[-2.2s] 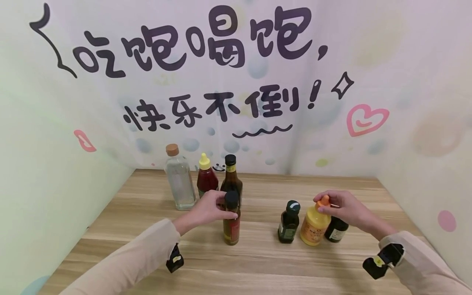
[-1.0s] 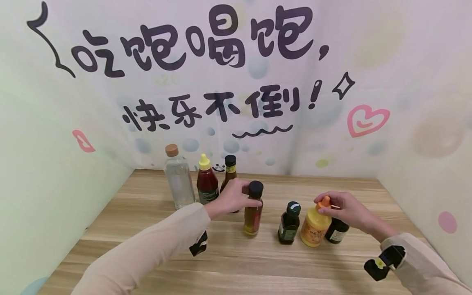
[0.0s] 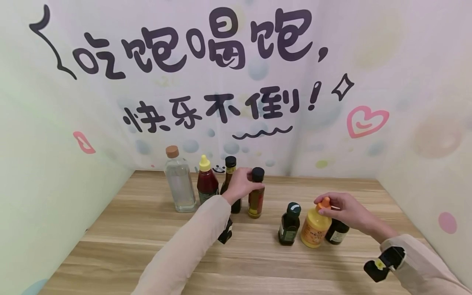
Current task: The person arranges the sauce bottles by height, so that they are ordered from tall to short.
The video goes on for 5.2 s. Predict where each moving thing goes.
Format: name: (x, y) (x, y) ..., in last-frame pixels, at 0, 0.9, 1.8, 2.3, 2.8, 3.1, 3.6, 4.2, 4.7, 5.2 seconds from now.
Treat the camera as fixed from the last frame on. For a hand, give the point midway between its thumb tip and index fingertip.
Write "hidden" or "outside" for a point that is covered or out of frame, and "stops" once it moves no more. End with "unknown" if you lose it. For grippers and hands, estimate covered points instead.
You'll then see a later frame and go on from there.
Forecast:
yellow squeeze bottle with orange cap: (316, 225) (317, 225) (316, 225) (317, 226) (319, 222) (318, 211) (310, 193) (290, 191) (279, 195) (277, 197)
right hand: (315, 208) (314, 208) (313, 209) (316, 210) (317, 204) (316, 193) (309, 176) (288, 176) (277, 179) (273, 181)

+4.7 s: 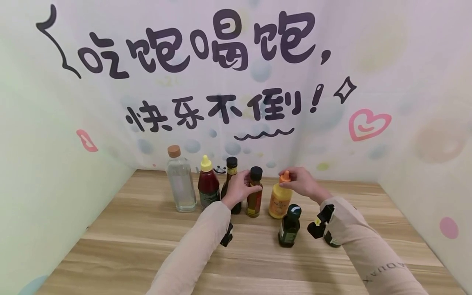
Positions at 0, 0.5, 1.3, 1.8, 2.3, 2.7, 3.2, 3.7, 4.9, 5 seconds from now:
left hand: (258, 181) (258, 182) (257, 181) (255, 180) (246, 183) (258, 187) (294, 200) (299, 210) stops
right hand: (278, 180) (274, 182) (275, 180) (280, 178) (303, 177) (327, 184) (337, 201) (338, 211) stops

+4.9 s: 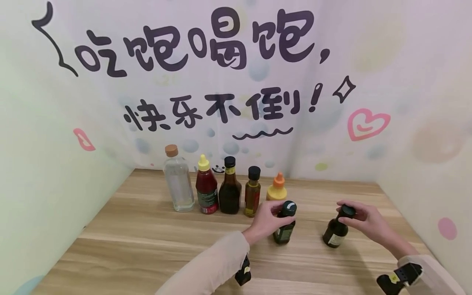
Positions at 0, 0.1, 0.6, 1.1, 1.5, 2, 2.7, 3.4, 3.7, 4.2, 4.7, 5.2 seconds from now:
dark green bottle with blue-marked cap: (285, 224) (287, 222) (294, 211) (297, 209) (297, 206) stops
small dark bottle with white label: (338, 228) (338, 228) (338, 228) (337, 228) (337, 228) (338, 228) (337, 228) (337, 227) (338, 226) (331, 207) (325, 206) (322, 207)
left hand: (292, 210) (294, 209) (303, 198) (306, 197) stops
right hand: (336, 212) (337, 212) (337, 211) (336, 211) (337, 211) (337, 211) (336, 211) (336, 211) (335, 207) (328, 189) (321, 188) (319, 189)

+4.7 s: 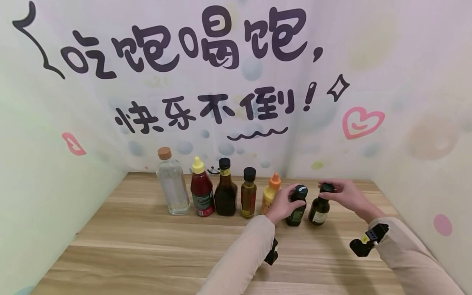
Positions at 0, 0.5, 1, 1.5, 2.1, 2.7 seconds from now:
left hand: (304, 193) (304, 194) (303, 193) (303, 191) (299, 192) (278, 190)
right hand: (317, 187) (315, 189) (314, 191) (314, 190) (324, 186) (340, 186)

